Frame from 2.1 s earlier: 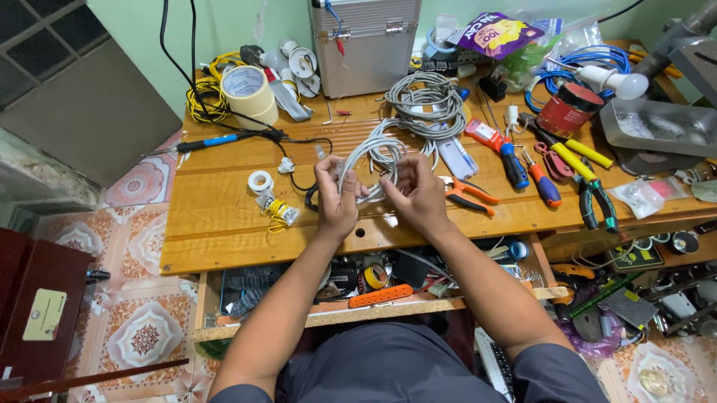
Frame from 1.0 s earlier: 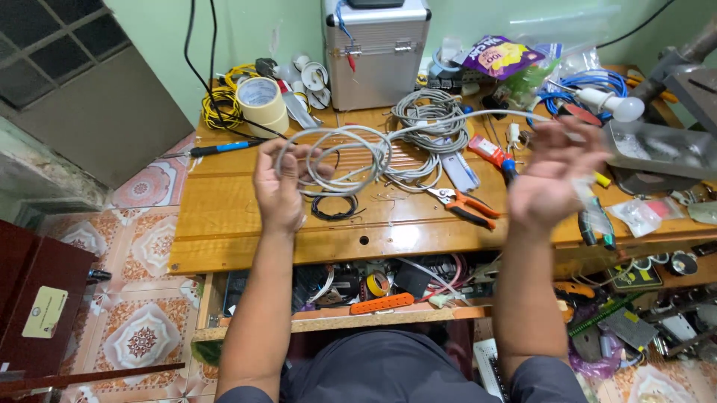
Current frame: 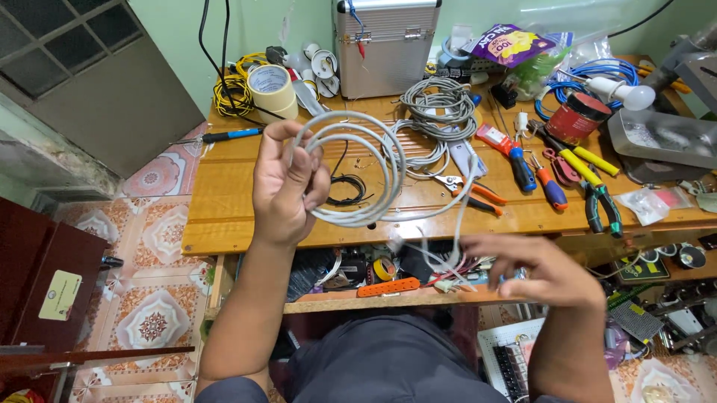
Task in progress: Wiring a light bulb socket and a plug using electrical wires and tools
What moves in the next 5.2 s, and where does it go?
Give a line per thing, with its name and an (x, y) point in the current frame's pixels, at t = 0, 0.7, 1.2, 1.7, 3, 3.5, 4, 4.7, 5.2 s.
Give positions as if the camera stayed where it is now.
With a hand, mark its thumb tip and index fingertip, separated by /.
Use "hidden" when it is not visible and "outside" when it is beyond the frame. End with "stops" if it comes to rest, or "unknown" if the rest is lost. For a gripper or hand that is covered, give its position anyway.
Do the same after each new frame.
light grey electrical cable: (375, 185) (391, 199) (388, 265) (391, 237) (408, 267) (382, 281) (376, 330) (458, 299) (412, 278)
left hand: (300, 146)/(303, 127) (315, 159)/(371, 147) (383, 214)/(401, 236) (308, 211)/(314, 197) (268, 212)/(263, 192) (42, 231)/(60, 223) (63, 235)/(82, 221) (390, 288)/(400, 269) (367, 267)/(380, 257)
right hand: (497, 289)/(468, 247) (403, 217)/(393, 213) (437, 211)/(423, 152) (628, 181)/(614, 157) outside unknown

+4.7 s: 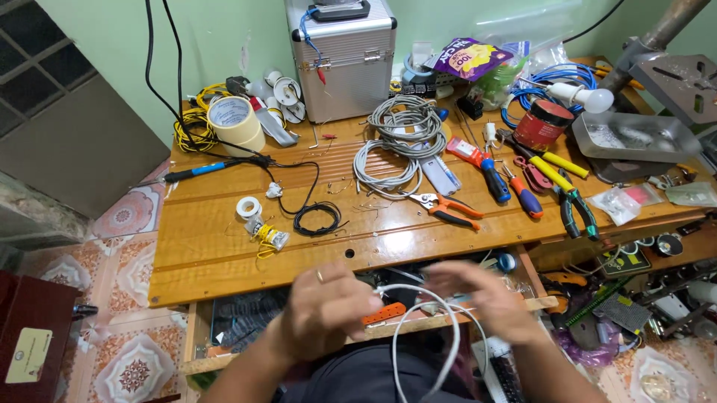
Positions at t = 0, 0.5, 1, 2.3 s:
light grey electrical cable: (431, 330) (389, 305) (395, 315) (387, 307)
left hand: (361, 325)/(370, 304) (339, 301)/(354, 287) (330, 305)/(344, 304) (133, 303)/(135, 300)
right hand: (483, 296)/(433, 275) (414, 291)/(395, 257) (421, 292)/(406, 281) (564, 305)/(551, 302)

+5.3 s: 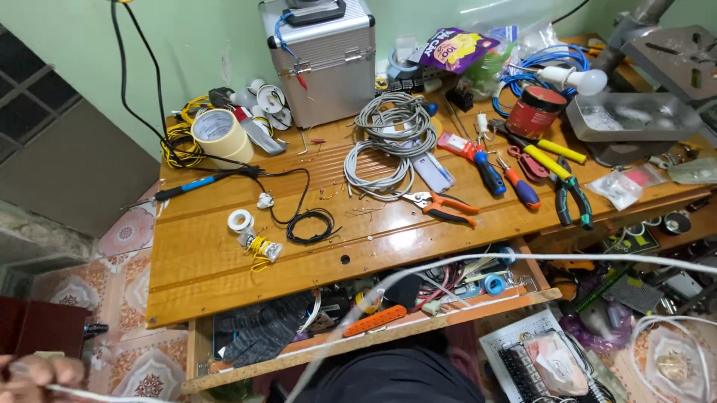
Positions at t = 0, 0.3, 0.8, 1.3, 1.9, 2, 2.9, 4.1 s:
light grey electrical cable: (414, 269) (353, 307) (290, 375) (251, 360) (232, 334) (255, 326) (313, 307) (330, 299)
left hand: (15, 362)/(51, 376) (149, 366)/(136, 335) (246, 383)/(248, 356) (230, 367)/(237, 357) (88, 357)/(88, 351) (108, 347)/(114, 340) (134, 340)/(139, 332) (134, 339)/(139, 331)

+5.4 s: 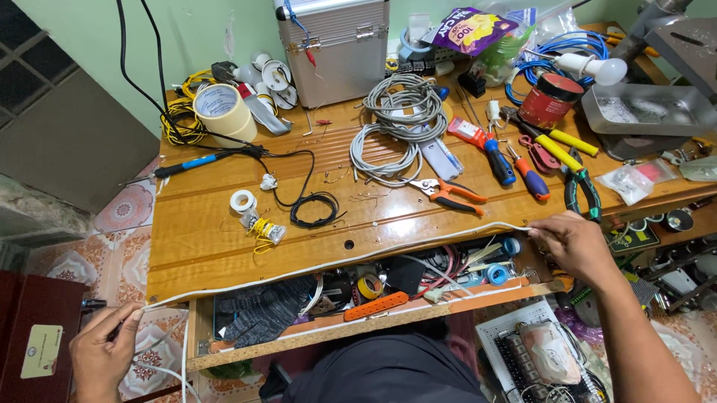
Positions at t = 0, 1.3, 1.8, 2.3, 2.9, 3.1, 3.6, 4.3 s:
light grey electrical cable: (342, 262) (382, 256) (351, 260) (298, 253) (487, 365) (526, 353) (467, 320) (422, 254)
right hand: (532, 236)/(528, 227) (545, 228)/(545, 224) (550, 228)/(552, 225) (588, 300)/(577, 298) (712, 322)/(673, 295) (602, 375)/(584, 322) (625, 333)/(612, 281) (375, 185)/(366, 183)

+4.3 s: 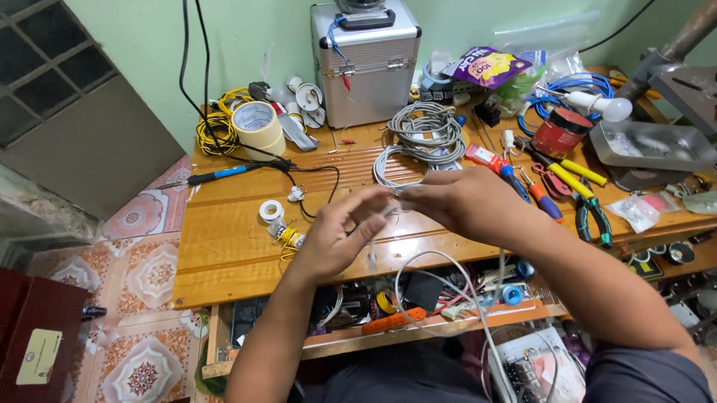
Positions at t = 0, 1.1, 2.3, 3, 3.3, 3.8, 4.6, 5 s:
light grey electrical cable: (454, 269) (545, 325) (434, 125) (411, 290) (425, 266) (425, 252) (417, 242) (420, 242)
left hand: (381, 216)/(390, 196) (380, 294)/(401, 291) (309, 188)/(324, 213) (359, 221)/(373, 232) (376, 239)/(385, 262) (346, 207)/(356, 234) (331, 199)/(345, 224) (346, 205)/(364, 225)
right hand: (410, 202)/(401, 201) (619, 182)/(605, 179) (562, 141)/(536, 143) (440, 282)/(440, 284) (422, 256)/(428, 254) (422, 236)/(398, 231) (411, 230)/(402, 233) (425, 204)/(409, 192)

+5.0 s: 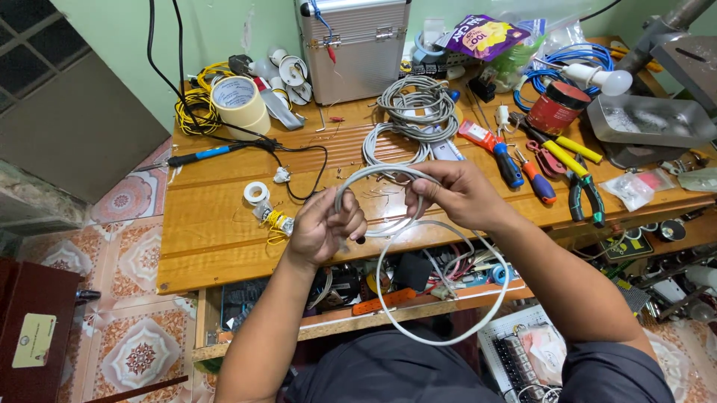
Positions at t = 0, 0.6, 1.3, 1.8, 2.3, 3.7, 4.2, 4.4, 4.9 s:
light grey electrical cable: (409, 224) (373, 180) (349, 168) (362, 143) (350, 145) (373, 180) (371, 171) (372, 174) (374, 201)
left hand: (331, 186)/(350, 207) (288, 172)/(300, 186) (252, 167)/(266, 183) (287, 167)/(299, 181) (277, 171)/(294, 184) (337, 193)/(340, 218) (312, 175)/(321, 196) (312, 174)/(324, 195) (326, 181)/(340, 201)
right hand: (414, 184)/(397, 171) (458, 192)/(448, 172) (549, 252)/(540, 240) (592, 273)/(569, 256) (533, 184)/(517, 159) (509, 37)/(507, 50) (589, 129)/(575, 119) (538, 151)/(513, 155) (394, 267)/(399, 260)

